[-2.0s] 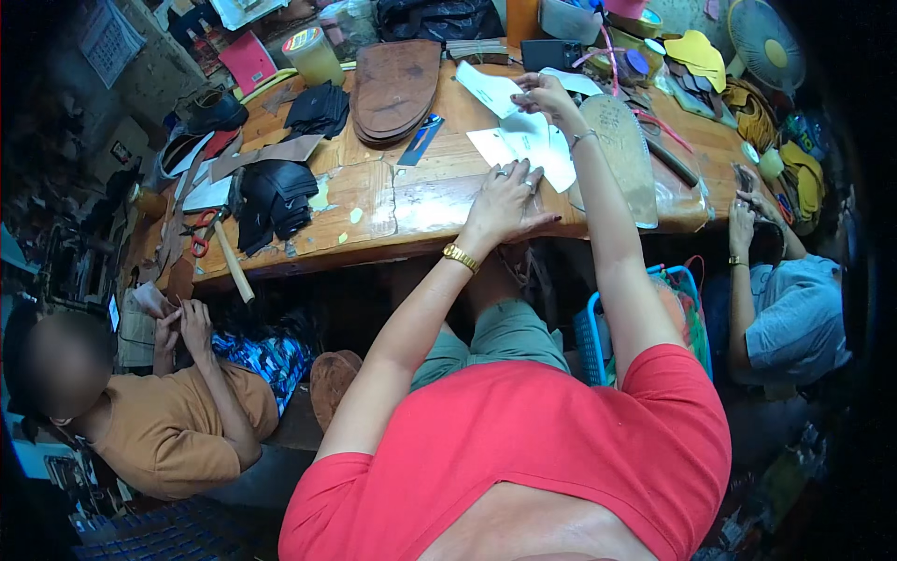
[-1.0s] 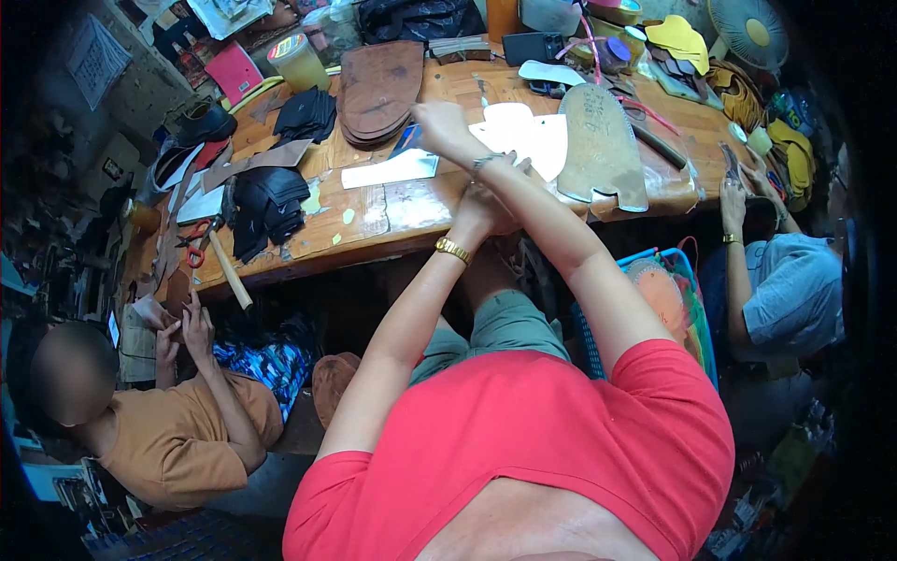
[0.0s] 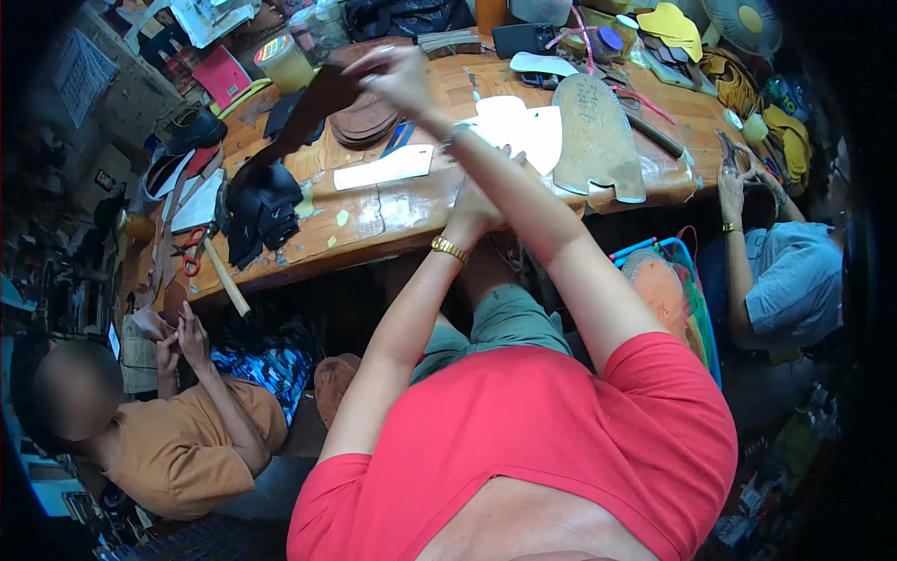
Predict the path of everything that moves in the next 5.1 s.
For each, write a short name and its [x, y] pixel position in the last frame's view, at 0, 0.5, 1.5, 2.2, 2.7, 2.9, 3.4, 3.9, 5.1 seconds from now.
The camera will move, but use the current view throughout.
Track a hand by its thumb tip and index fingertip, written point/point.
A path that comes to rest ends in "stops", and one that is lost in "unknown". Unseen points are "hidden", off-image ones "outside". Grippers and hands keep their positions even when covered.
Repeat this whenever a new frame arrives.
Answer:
long brown leather strip: [306, 116] [440, 130] [439, 121] [441, 120] [442, 119] [443, 119] [443, 119] [443, 120] [432, 148]
right hand: [354, 79]/[349, 69] [527, 113]/[522, 102] [534, 93]/[532, 80] [532, 97]/[532, 79] [533, 97]/[534, 80] [532, 99]/[535, 81] [533, 100]/[534, 82] [516, 108]/[520, 90] [490, 145]/[475, 109]

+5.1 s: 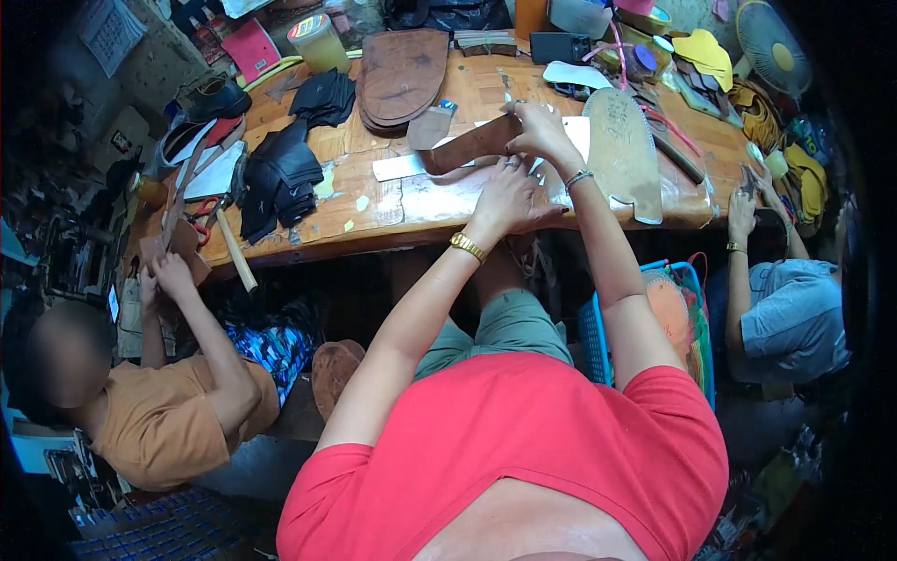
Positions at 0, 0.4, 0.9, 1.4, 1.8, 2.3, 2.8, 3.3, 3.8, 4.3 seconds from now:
long narrow white paper pattern: [406, 165] [406, 165] [406, 165] [406, 165] [406, 165] [421, 167] [416, 156] [382, 120] [356, 127] [387, 157]
long brown leather strip: [460, 144] [433, 139] [417, 131] [427, 150] [427, 150] [425, 149] [420, 137] [402, 100] [393, 129] [412, 145]
left hand: [559, 207]/[538, 160] [544, 210]/[535, 167] [565, 205]/[557, 159] [555, 209]/[546, 164] [557, 207]/[547, 163] [557, 208]/[547, 163] [552, 211]/[531, 191] [557, 204]/[546, 177] [553, 204]/[549, 162] [548, 202]/[545, 158]
right hand: [515, 148]/[504, 111] [436, 172]/[436, 144] [425, 148]/[414, 122] [439, 159]/[431, 140] [440, 162]/[439, 140] [439, 157]/[441, 136] [429, 141]/[429, 131] [419, 102]/[406, 89] [386, 115]/[381, 98] [416, 141]/[404, 130]

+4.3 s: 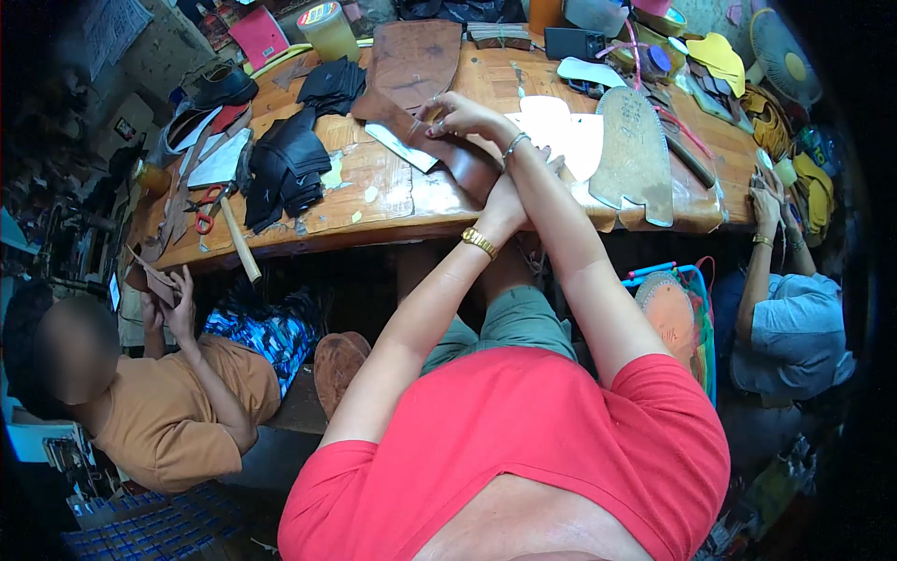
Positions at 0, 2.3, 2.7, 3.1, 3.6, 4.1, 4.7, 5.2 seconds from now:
long narrow white paper pattern: [401, 147] [465, 139] [450, 141] [449, 142] [450, 96] [444, 108] [446, 134] [445, 135]
long brown leather strip: [425, 136] [406, 119] stops
left hand: [560, 199]/[558, 155] [564, 201]/[539, 182] [570, 201]/[564, 158] [572, 203]/[565, 157] [569, 204]/[547, 175] [565, 210]/[541, 189] [557, 205]/[553, 167] [559, 205]/[553, 171]
right hand: [427, 132]/[416, 120] [505, 134]/[507, 120] [493, 159]/[491, 146] [493, 159]/[488, 145] [482, 128]/[484, 121] [482, 138]/[481, 129] [480, 147]/[478, 143] [480, 146]/[479, 143]

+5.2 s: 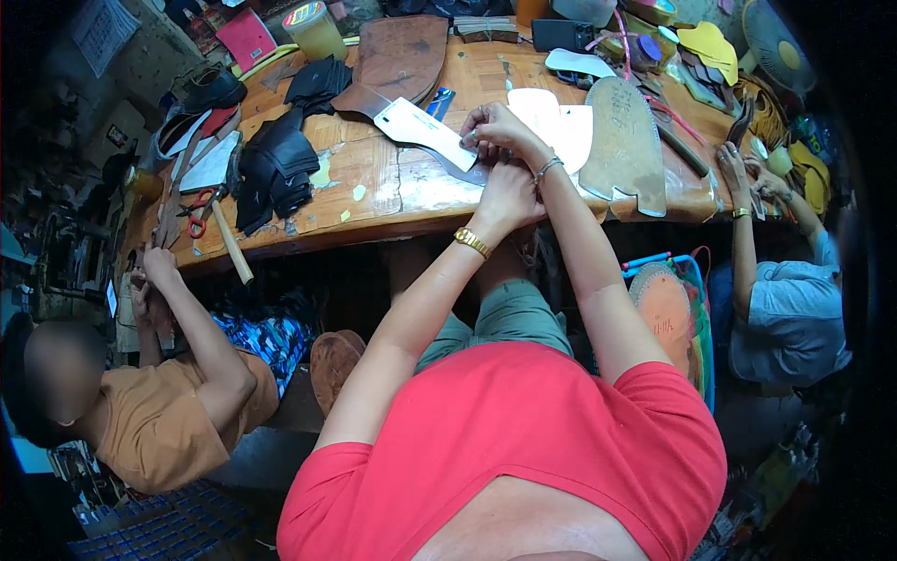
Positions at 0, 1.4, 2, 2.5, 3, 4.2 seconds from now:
long narrow white paper pattern: [425, 132] [364, 102] [363, 103] [363, 105] [375, 91] hidden
long brown leather strip: [385, 111] [385, 111] [385, 111] [397, 132] [403, 118] [460, 132]
left hand: [549, 197]/[541, 163] [548, 184]/[550, 150] [551, 190]/[548, 150] [550, 187]/[549, 149] [560, 190]/[552, 149] [565, 210]/[548, 152]
right hand: [467, 140]/[466, 138] [391, 111]/[398, 105] [394, 107]/[408, 100] [387, 108]/[394, 101] [392, 86]/[389, 79] [475, 129]/[462, 116]

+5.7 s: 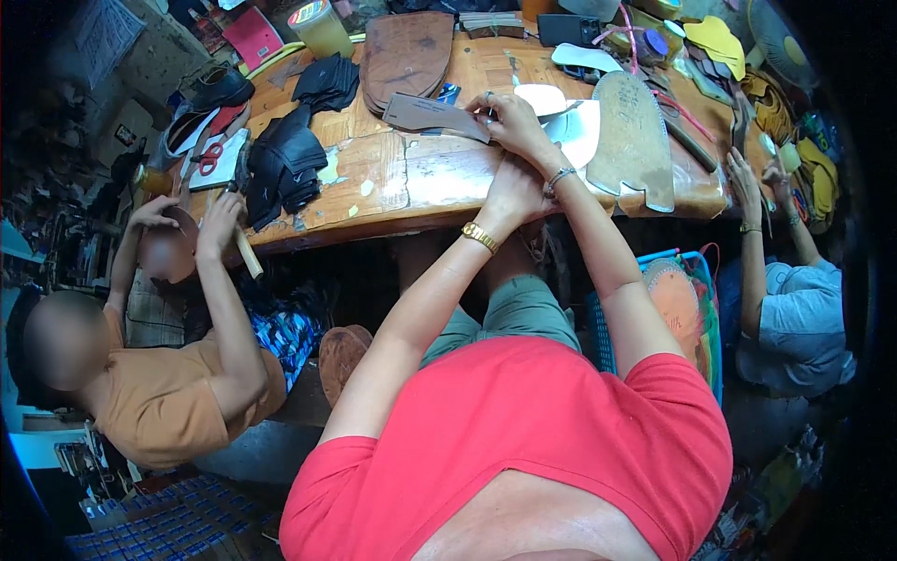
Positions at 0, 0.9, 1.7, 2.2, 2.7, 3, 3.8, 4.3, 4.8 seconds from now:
long narrow white paper pattern: hidden hidden [404, 102] [461, 104] [475, 95] [477, 100] [469, 85] [503, 85] [513, 91]
long brown leather strip: [467, 123] [504, 13] [458, 170] [495, 177] [508, 167] [509, 167] [499, 154] [509, 188] [511, 192]
bunch of wide white paper patterns: [562, 123] [562, 123] [546, 131] [517, 123] [527, 133] [528, 133] [522, 87] [528, 136] [536, 138]
left hand: [569, 200]/[559, 144] [575, 200]/[549, 139] [436, 127]/[452, 120] [477, 126]/[497, 125] [493, 116]/[512, 116] [493, 117]/[511, 118] [483, 102]/[501, 98] [512, 127]/[504, 116] [516, 131]/[499, 111]
right hand: [481, 116]/[473, 107] [557, 41]/[546, 19] [500, 111]/[510, 89] [520, 120]/[544, 93] [523, 116]/[527, 88] [525, 117]/[530, 86] [524, 76]/[532, 60] [519, 114]/[528, 91] [528, 104]/[529, 84]

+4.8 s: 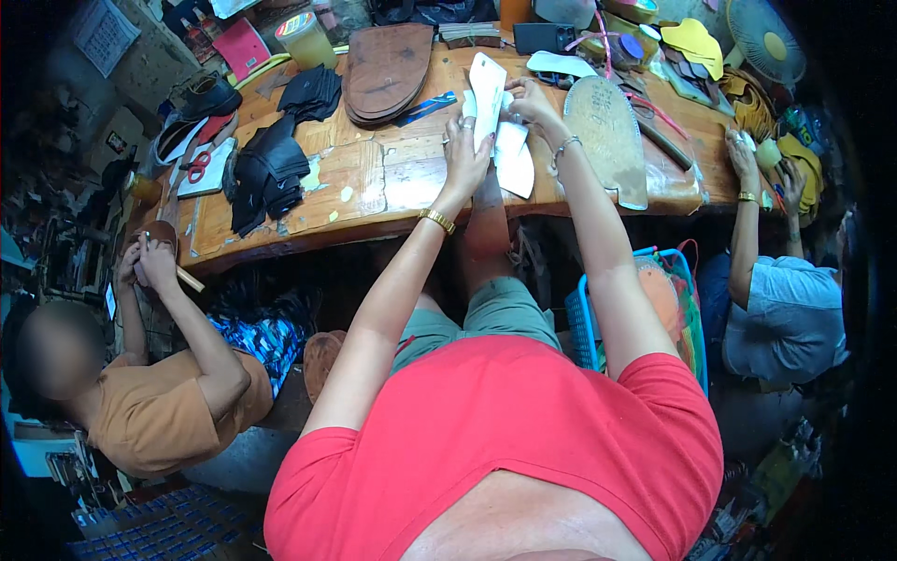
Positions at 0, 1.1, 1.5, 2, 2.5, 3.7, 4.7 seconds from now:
long narrow white paper pattern: [486, 98] [375, 98] [371, 105] [368, 105] [367, 105] [365, 98] [216, 128]
long brown leather strip: [486, 196] [419, 172] [419, 174] [418, 175] [417, 177] [414, 180] [251, 127]
bunch of wide white paper patterns: [510, 143] [407, 106] [405, 112] [403, 113] [404, 116] [399, 112] [229, 120]
blue-handled flat cutter: [426, 108] [439, 98] [436, 98] [444, 107] [453, 81] [396, 115] [197, 132]
left hand: [489, 137]/[473, 118] [404, 123]/[379, 105] [401, 128]/[388, 113] [399, 128]/[385, 113] [397, 129]/[384, 114] [390, 126]/[384, 120] [192, 133]/[202, 139]
right hand: [502, 111]/[503, 91] [441, 115]/[450, 97] [437, 116]/[449, 98] [456, 110]/[459, 99] [477, 91]/[475, 83] [466, 89]/[452, 103] [450, 105]/[447, 114]

